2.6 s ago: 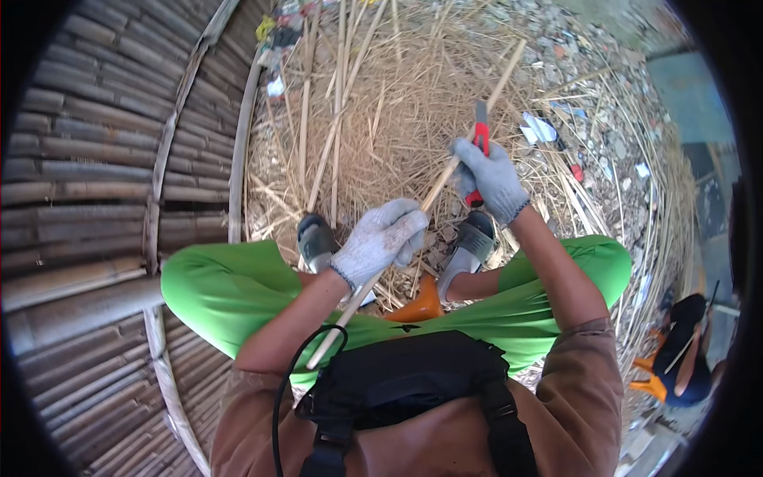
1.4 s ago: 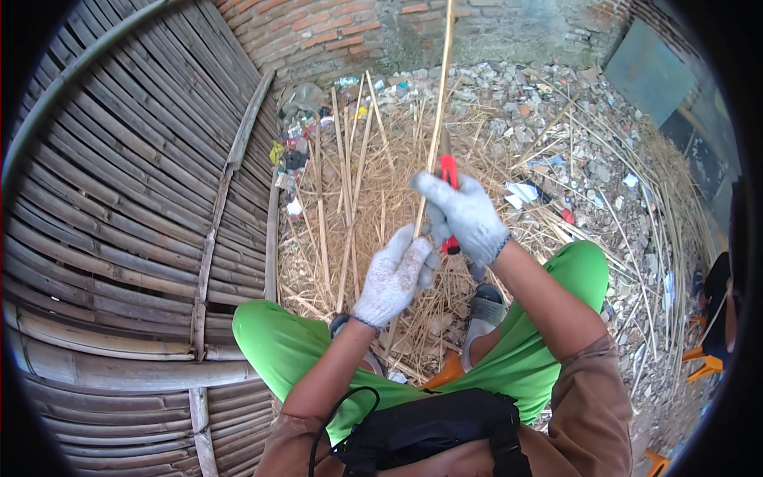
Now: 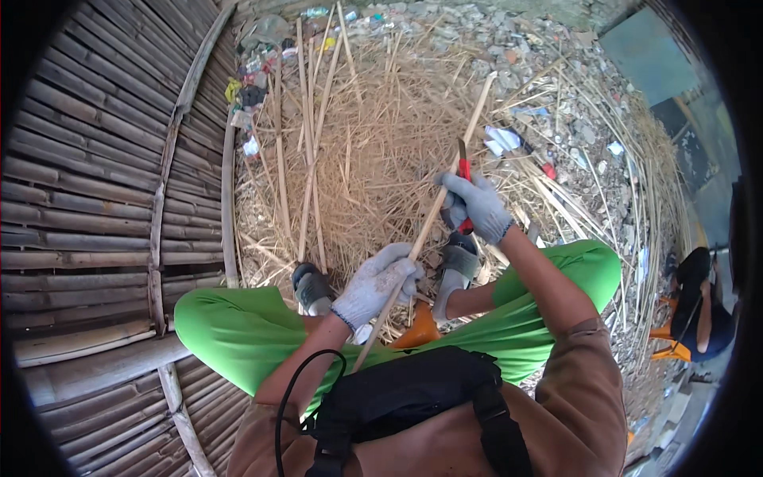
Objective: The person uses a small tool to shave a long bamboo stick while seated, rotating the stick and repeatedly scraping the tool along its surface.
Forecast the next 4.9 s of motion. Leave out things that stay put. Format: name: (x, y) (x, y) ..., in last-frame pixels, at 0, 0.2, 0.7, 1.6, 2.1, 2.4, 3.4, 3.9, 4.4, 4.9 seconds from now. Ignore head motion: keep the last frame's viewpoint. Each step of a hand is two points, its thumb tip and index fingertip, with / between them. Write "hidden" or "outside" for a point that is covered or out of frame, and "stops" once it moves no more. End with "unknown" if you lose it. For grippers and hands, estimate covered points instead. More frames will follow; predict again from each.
long bamboo stick: (430, 219) (419, 221) (404, 213) (396, 220) stops
red utility knife: (464, 185) (449, 190) (435, 195) (416, 238) (426, 212) (407, 254) (411, 241) (410, 246) (419, 219) (404, 260)
left hand: (411, 260)/(415, 254) (409, 265)/(409, 256) (391, 250)/(401, 247) (385, 245)/(396, 256) (389, 255)/(399, 257) (387, 267)/(396, 255) (388, 274)/(391, 262) (383, 276)/(384, 254) (387, 278)/(381, 249) (385, 275)/(383, 246)
right hand: (443, 177)/(439, 186) (427, 188)/(432, 201) (429, 195)/(429, 189) (405, 237)/(418, 239) (414, 212)/(426, 218) (398, 249)/(412, 251) (399, 242)/(414, 248) (395, 241)/(413, 250) (406, 222)/(421, 229) (394, 264)/(409, 263)

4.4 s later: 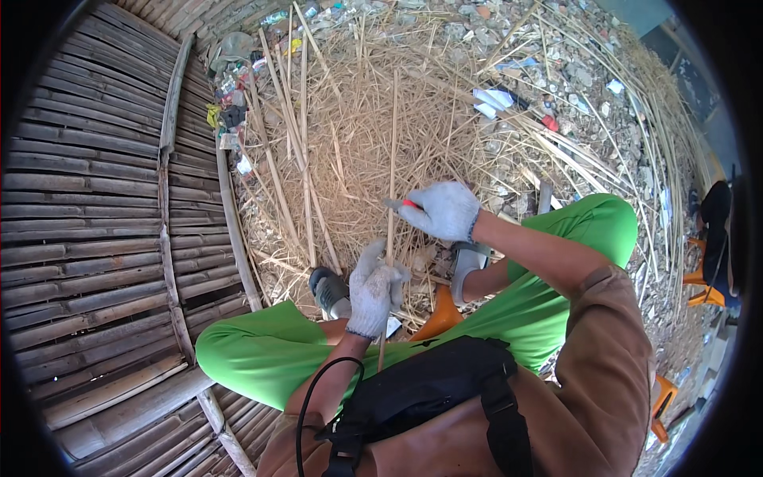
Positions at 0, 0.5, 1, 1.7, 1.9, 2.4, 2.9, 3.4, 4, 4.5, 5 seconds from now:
long bamboo stick: (391, 215) (391, 214) (393, 214) (392, 218) (394, 217) (411, 196) (370, 211) (391, 215) (408, 208) stops
red utility knife: (416, 206) (407, 253) (422, 187) (413, 218) (419, 191) (431, 179) (422, 175) (423, 185) (436, 180) (435, 179) (439, 173)
left hand: (392, 274)/(383, 243) (389, 272)/(384, 240) (392, 277)/(398, 256) (393, 279)/(397, 261) (393, 279)/(395, 259) (403, 281)/(405, 261) (361, 260)/(382, 253) (374, 264)/(400, 259) (400, 265)/(400, 250) (396, 264)/(408, 257) (396, 262)/(413, 262)
right hand: (401, 213)/(421, 215) (396, 259)/(414, 254) (406, 193)/(426, 198) (400, 223)/(418, 223) (405, 195)/(426, 202) (417, 179)/(436, 189) (404, 179)/(419, 178) (398, 192)/(404, 187) (407, 181)/(418, 192) (404, 182)/(420, 192) (413, 173)/(424, 186)

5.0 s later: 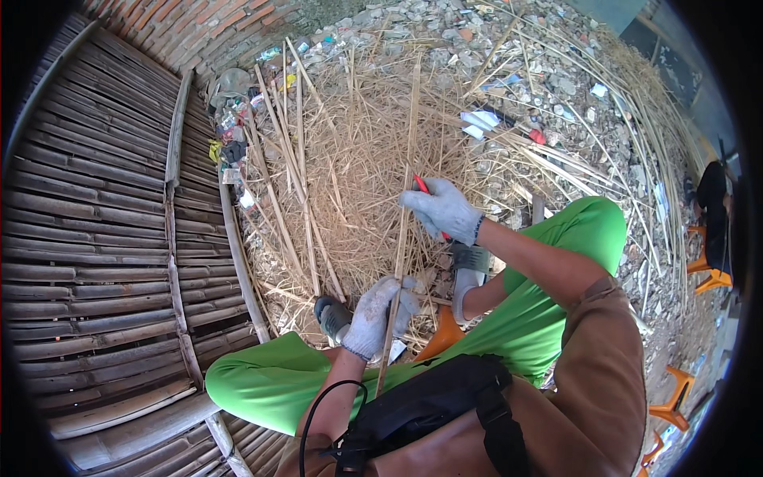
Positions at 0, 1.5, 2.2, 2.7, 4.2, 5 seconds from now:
long bamboo stick: (403, 230) (410, 230) (407, 232) (408, 233) (407, 230) (385, 226)
red utility knife: (428, 197) (428, 197) (423, 203) (425, 204) (426, 194) (410, 205)
left hand: (393, 284)/(409, 283) (401, 284)/(407, 281) (397, 283)/(393, 277) (400, 285)/(395, 282) (403, 281)/(405, 280) (379, 267)/(394, 271)

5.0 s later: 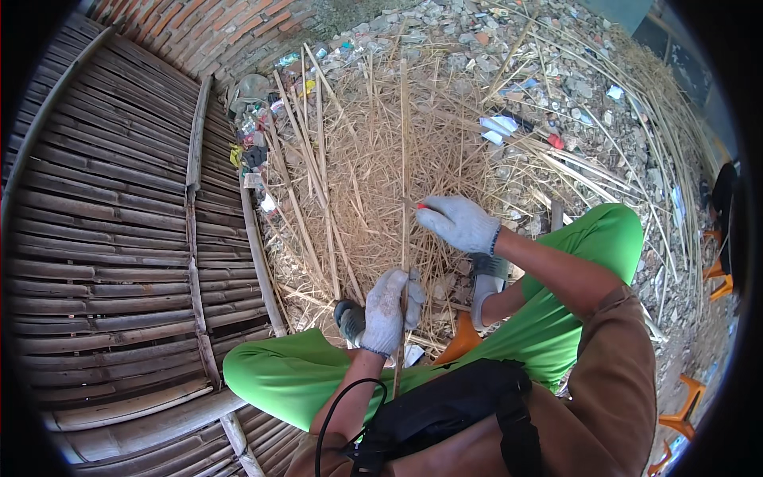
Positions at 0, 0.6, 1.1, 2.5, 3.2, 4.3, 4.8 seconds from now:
red utility knife: (430, 211) (430, 210) (431, 212) (428, 233) (426, 253) (431, 231) (432, 235)
left hand: (400, 272)/(414, 276) (402, 278)/(415, 275) (399, 282)/(410, 277) (397, 288)/(408, 286) (394, 287)/(407, 284) (403, 294)/(413, 291) (405, 295)/(414, 294)
right hand: (421, 217)/(427, 215) (420, 216)/(427, 215) (419, 220)/(426, 216) (414, 240)/(431, 239) (412, 264)/(433, 260) (417, 237)/(438, 238) (417, 247)/(438, 241)

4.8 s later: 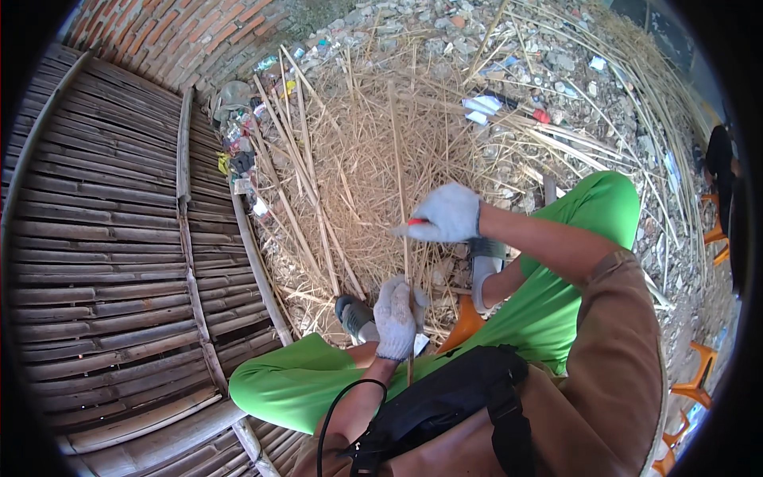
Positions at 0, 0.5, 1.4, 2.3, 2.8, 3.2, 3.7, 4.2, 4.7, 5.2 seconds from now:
long bamboo stick: (404, 230) (406, 231) (398, 233) (408, 257) (410, 254) (411, 255) (413, 254) (407, 253) (415, 242) (415, 239)
red utility knife: (422, 222) (423, 192) (430, 152) (419, 210) (425, 203) (425, 201) (426, 204) (422, 209) (433, 192) (434, 186)
left hand: (400, 284)/(409, 283) (403, 294)/(410, 290) (390, 287)/(399, 287) (404, 279)/(420, 278) (398, 293)/(421, 273) (404, 291)/(419, 273) (411, 291)/(414, 274) (404, 276)/(404, 265) (392, 268)/(387, 259) (414, 283)/(426, 276)
right hand: (408, 235)/(429, 227) (406, 203)/(429, 201) (404, 145)/(417, 160) (398, 224)/(405, 229) (405, 215)/(406, 221) (402, 213)/(407, 220) (407, 214)/(407, 220) (404, 223)/(403, 227) (411, 204)/(413, 211) (408, 191)/(417, 203)

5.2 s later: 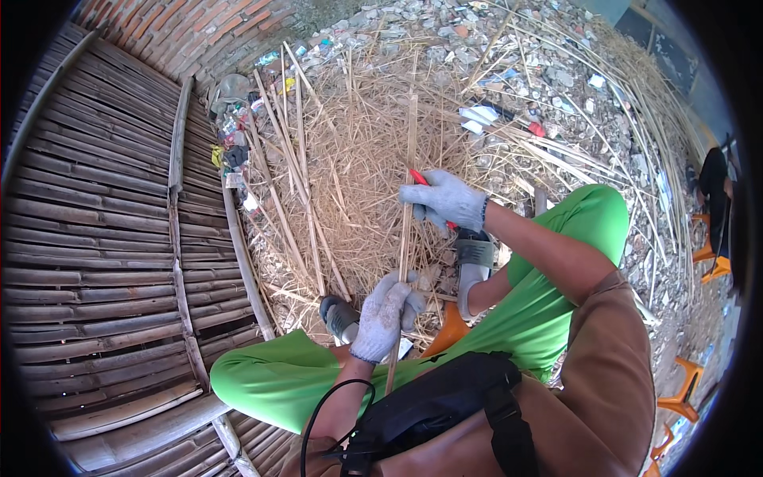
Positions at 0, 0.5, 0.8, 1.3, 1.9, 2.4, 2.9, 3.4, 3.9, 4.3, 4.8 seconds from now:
long bamboo stick: (405, 241) (405, 242) (416, 240) (425, 242) (430, 245) (429, 251) (419, 241) (436, 243) (422, 236) (409, 241) (412, 245)
red utility knife: (427, 190) (426, 189) (435, 173) (441, 158) (432, 164) (428, 168) (433, 154) (460, 138) (438, 150) (425, 164) (428, 172)
left hand: (402, 284)/(414, 278) (413, 287)/(408, 278) (417, 289)/(419, 282) (428, 297)/(427, 288) (441, 303)/(436, 297) (440, 303)/(435, 298) (409, 293)/(431, 290) (431, 294)/(438, 291) (439, 253)/(412, 220) (451, 220)/(426, 190) (414, 229)/(394, 212)
right hand: (401, 193)/(409, 205) (398, 195)/(409, 209) (407, 171)/(408, 178) (419, 156)/(418, 157) (414, 166)/(416, 171) (412, 174)/(413, 176) (412, 159)/(410, 160) (433, 134)/(443, 138) (420, 143)/(435, 151) (414, 163)/(424, 164) (418, 175)/(426, 172)

